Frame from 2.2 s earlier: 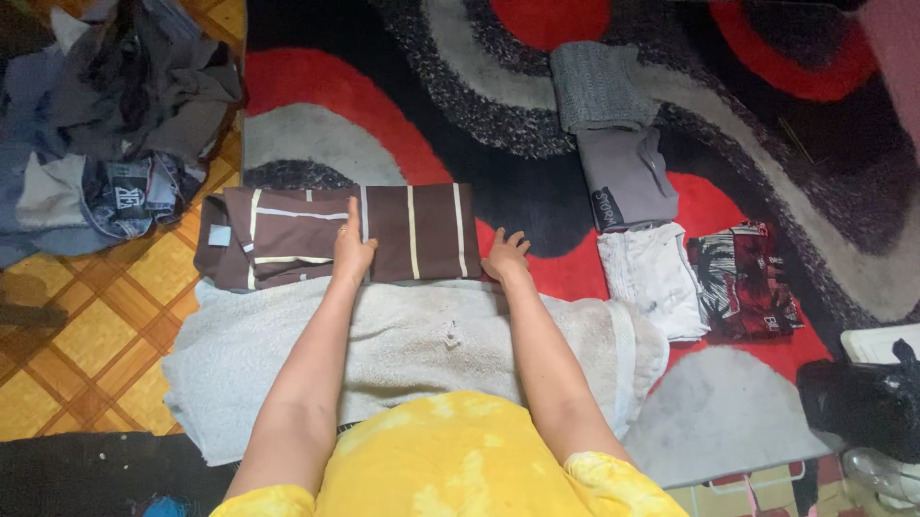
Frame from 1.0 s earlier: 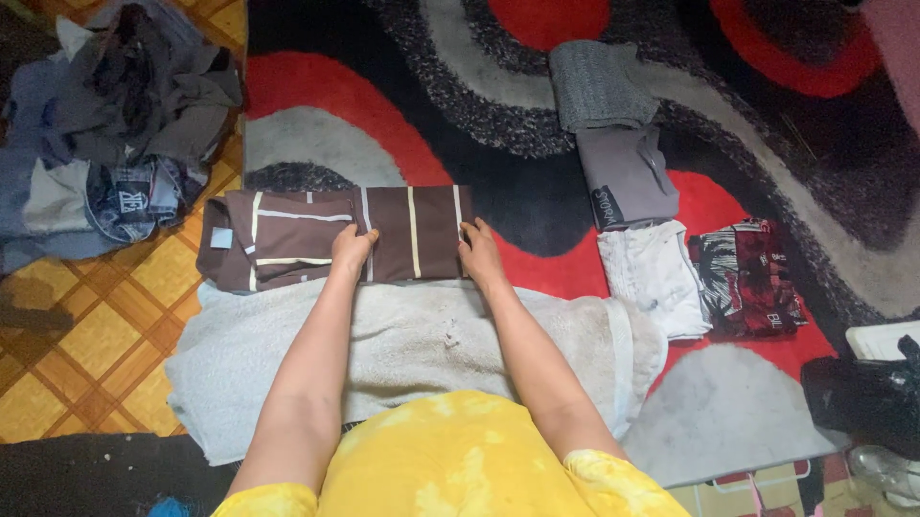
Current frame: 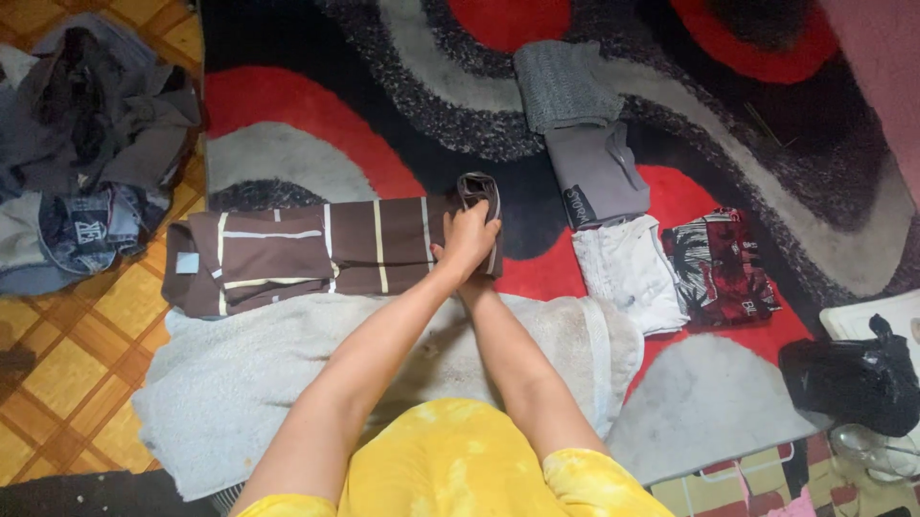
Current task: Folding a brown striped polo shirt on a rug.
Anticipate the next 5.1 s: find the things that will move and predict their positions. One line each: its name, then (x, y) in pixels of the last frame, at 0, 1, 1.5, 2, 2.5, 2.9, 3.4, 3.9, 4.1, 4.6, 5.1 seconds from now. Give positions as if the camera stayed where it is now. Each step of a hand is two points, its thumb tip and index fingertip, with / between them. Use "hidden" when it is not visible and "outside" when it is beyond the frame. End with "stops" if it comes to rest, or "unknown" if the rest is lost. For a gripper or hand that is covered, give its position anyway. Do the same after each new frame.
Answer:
brown striped polo shirt: (333, 251) (326, 246) (324, 245) (323, 248) (321, 248) (322, 246) (321, 247) (382, 230) stops
left hand: (501, 220)/(491, 206) (367, 251)/(352, 234) (355, 256)/(340, 237) (351, 252)/(336, 232) (229, 288)/(188, 301) (219, 278)/(210, 281) (217, 266)/(199, 258) (391, 259)/(378, 223) (433, 285)/(426, 243) (351, 287)/(341, 228) (340, 285)/(343, 229)
right hand: (430, 243)/(449, 208) (472, 242)/(474, 235) (468, 245)/(474, 234) (456, 252)/(465, 243) (451, 251)/(457, 244) (453, 250)/(455, 243) (456, 243)/(458, 242) (459, 240)/(463, 235) (467, 241)/(469, 233) (429, 252)/(435, 251) (410, 250)/(415, 240)

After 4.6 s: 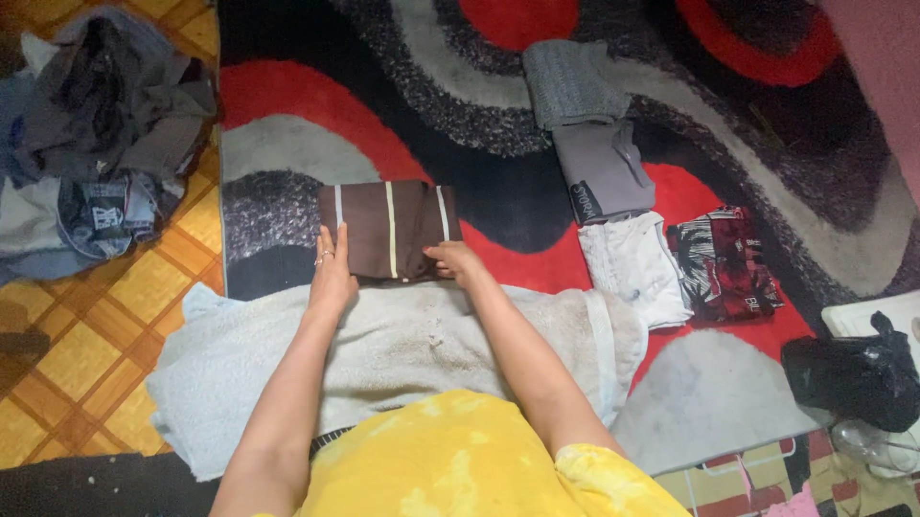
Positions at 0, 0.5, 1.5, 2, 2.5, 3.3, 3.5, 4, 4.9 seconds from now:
brown striped polo shirt: (387, 230) (385, 230) (384, 233) (388, 233) (328, 217) (376, 239) stops
left hand: (349, 281)/(340, 222) (338, 279)/(342, 223) (395, 264)/(404, 227) (365, 232)/(330, 213) (311, 206)/(333, 195) (284, 229)/(301, 216) (257, 256)/(274, 240) (228, 245)/(240, 231) (245, 255)/(217, 242)
right hand: (425, 250)/(431, 250) (407, 247)/(412, 238) (440, 241)/(462, 219) (428, 221)/(428, 223) (323, 210)/(317, 192) (502, 222)/(504, 205) (491, 227)/(490, 203) (403, 267)/(399, 243) (439, 245)/(414, 210)

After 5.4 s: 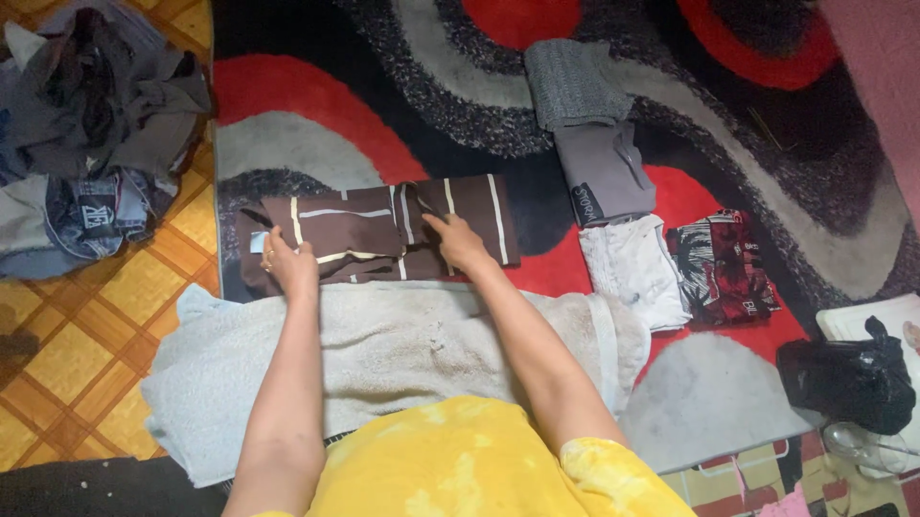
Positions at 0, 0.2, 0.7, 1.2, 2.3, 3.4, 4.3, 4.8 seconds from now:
brown striped polo shirt: (378, 233) (380, 231) (375, 234) (415, 230) (398, 233) (395, 235) (397, 220) (384, 105)
left hand: (304, 244)/(276, 227) (290, 258)/(259, 240) (269, 269)/(230, 265) (288, 250)/(278, 253) (260, 249)/(238, 238) (322, 282)/(331, 273) (194, 136)/(209, 138) unknown
right hand: (448, 240)/(423, 215) (414, 248)/(405, 218) (463, 205)/(465, 197) (585, 183)/(593, 145) (554, 220)/(550, 216) (521, 248)/(517, 237) (566, 210)/(564, 198) (649, 19)/outside

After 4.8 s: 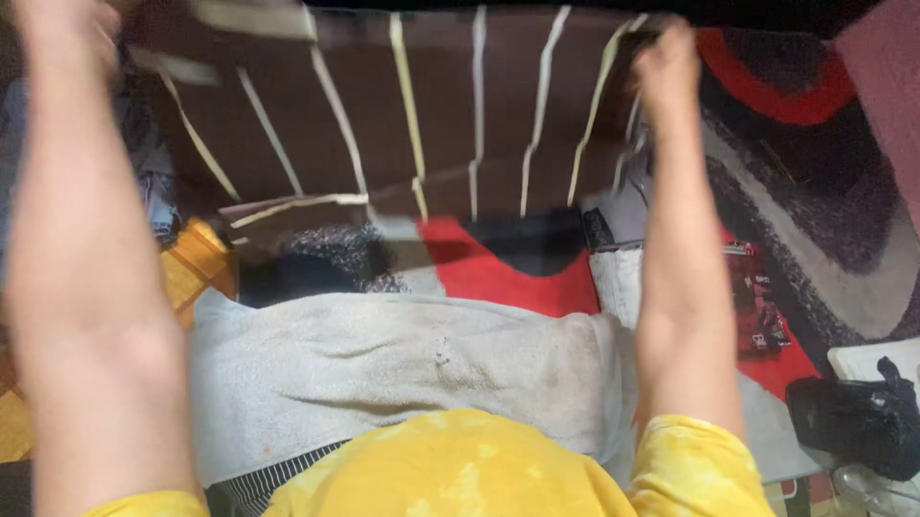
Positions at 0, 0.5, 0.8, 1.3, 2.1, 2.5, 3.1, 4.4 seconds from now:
brown striped polo shirt: (402, 122) (409, 64) (414, 186) (410, 179) (406, 177) (411, 181) (393, 199) (398, 227)
right hand: (648, 53)/(659, 25) (738, 130)/(736, 120) (627, 261)/(608, 259) (598, 211)/(587, 200) (571, 227)/(588, 211) (577, 237)/(588, 231) (559, 241)/(567, 224) (359, 199)/(360, 199)

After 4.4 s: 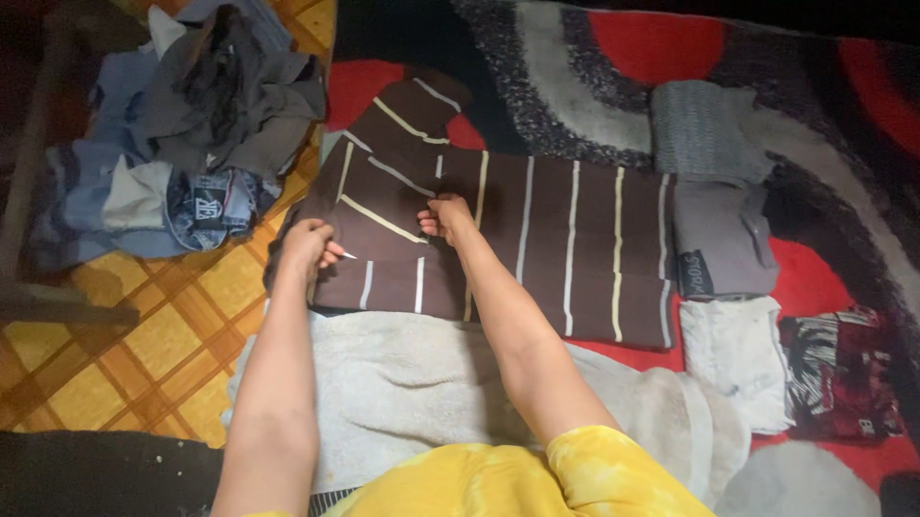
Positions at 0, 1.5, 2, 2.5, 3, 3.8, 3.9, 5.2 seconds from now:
left hand: (324, 224)/(324, 217) (349, 254)/(358, 230) (271, 221)/(283, 236) (281, 209)/(278, 203) (273, 253)/(275, 256) (263, 240)/(263, 232) (273, 245)/(273, 239) (304, 251)/(292, 245)
right hand: (431, 201)/(431, 198) (426, 257)/(415, 245) (431, 268)/(420, 248) (433, 270)/(422, 251) (434, 270)/(422, 250) (433, 270)/(421, 251) (433, 270)/(421, 251) (447, 301)/(436, 291)

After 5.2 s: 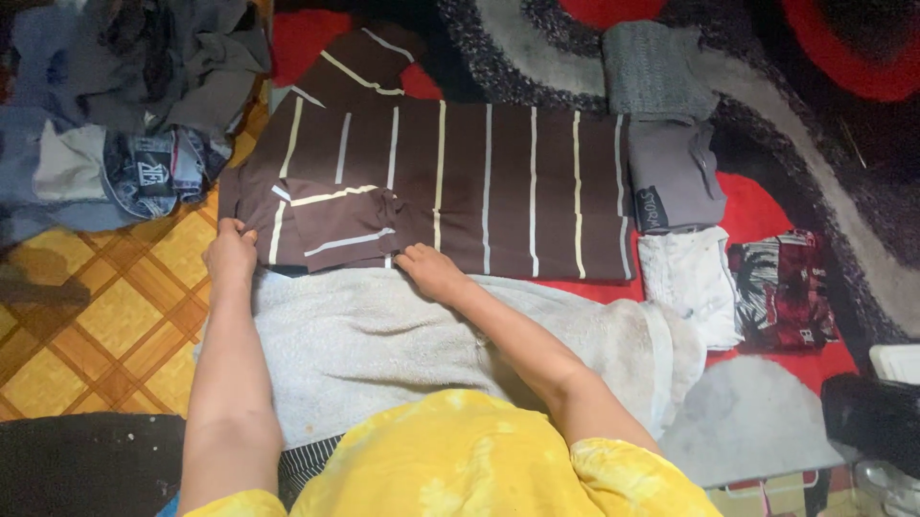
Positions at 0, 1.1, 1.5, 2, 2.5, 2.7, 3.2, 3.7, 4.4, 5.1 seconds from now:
brown striped polo shirt: (424, 187) (412, 179) (412, 178) (406, 184) (399, 200) (399, 195) (401, 195) (422, 187) (411, 204) (408, 208)
left hand: (255, 230)/(242, 225) (397, 250)/(361, 190) (433, 245)/(424, 206) (433, 246)/(425, 207) (376, 159)/(371, 153) (311, 105)/(292, 84) (321, 116)/(291, 108) (279, 124)/(278, 104) (287, 185)/(284, 176) (293, 200)/(294, 198)
right hand: (409, 270)/(397, 261) (568, 220)/(573, 207) (543, 206)/(556, 176) (580, 168)/(590, 157) (590, 142)/(595, 104) (589, 140)/(595, 120) (584, 154)/(596, 137) (615, 159)/(609, 150) (603, 221)/(592, 207) (596, 205)/(595, 199)

